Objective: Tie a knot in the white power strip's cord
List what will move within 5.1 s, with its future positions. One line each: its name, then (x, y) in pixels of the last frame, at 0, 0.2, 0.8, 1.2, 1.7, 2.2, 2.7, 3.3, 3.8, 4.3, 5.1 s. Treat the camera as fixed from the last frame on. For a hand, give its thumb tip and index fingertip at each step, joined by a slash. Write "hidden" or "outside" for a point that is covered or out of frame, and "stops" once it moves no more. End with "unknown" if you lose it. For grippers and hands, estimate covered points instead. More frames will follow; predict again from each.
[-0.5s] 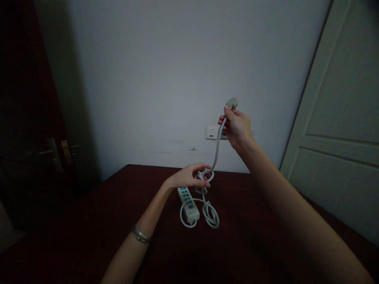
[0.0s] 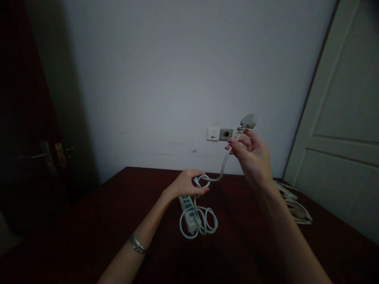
left hand: (207, 190)/(208, 182) (210, 194)/(212, 185) (207, 196)/(210, 186) (204, 184)/(201, 175) (210, 190)/(208, 179) (199, 176)/(213, 189) (193, 167)/(203, 169) (202, 170)/(208, 172) (198, 166)/(206, 174) (189, 166)/(196, 169) (198, 168)/(205, 172)
right hand: (231, 140)/(235, 131) (227, 148)/(234, 142) (237, 149)/(247, 143) (226, 151)/(228, 149) (240, 147)/(244, 150) (234, 150)/(237, 155) (222, 158)/(232, 153) (206, 165)/(210, 159) (211, 160)/(206, 165) (215, 168)/(204, 179) (228, 157)/(230, 159)

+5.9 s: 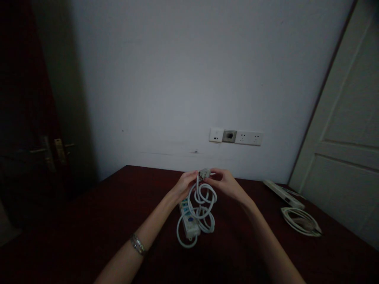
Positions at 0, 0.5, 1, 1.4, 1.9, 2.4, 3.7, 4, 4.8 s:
left hand: (200, 173)/(204, 177) (201, 172)/(205, 172) (204, 174)/(207, 172) (200, 175)/(203, 177) (168, 167)/(165, 160) (174, 159)/(171, 151) (206, 189)/(210, 186) (201, 188)/(205, 180) (203, 189)/(203, 186)
right hand: (204, 179)/(202, 176) (208, 176)/(203, 177) (207, 180)/(203, 175) (206, 178)/(207, 174) (215, 189)/(210, 186) (211, 191)/(207, 188) (255, 149)/(255, 157) (275, 155)/(280, 158) (258, 152)/(256, 156)

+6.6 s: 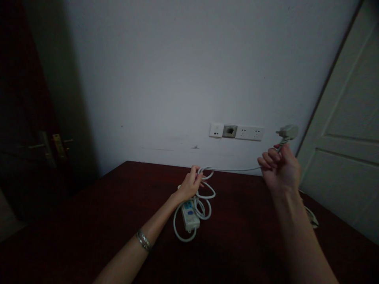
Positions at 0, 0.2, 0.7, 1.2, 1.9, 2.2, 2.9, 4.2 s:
left hand: (204, 174)/(202, 173) (204, 171)/(202, 171) (202, 170)/(200, 168) (204, 171)/(204, 169) (207, 176)/(204, 168) (208, 177)/(207, 170) (209, 174)/(211, 171) (206, 166)/(212, 164)
right hand: (284, 143)/(276, 149) (260, 155)/(258, 160) (220, 176)/(223, 180) (219, 175)/(221, 180) (217, 175)/(214, 176) (216, 176)/(215, 179) (213, 165)/(218, 169) (203, 169)/(207, 178)

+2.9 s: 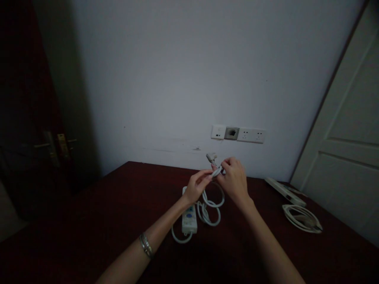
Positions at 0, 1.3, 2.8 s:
left hand: (211, 176)/(214, 173) (209, 168)/(215, 166) (217, 179)/(227, 183)
right hand: (215, 167)/(220, 171) (206, 170)/(209, 179) (231, 162)/(232, 167)

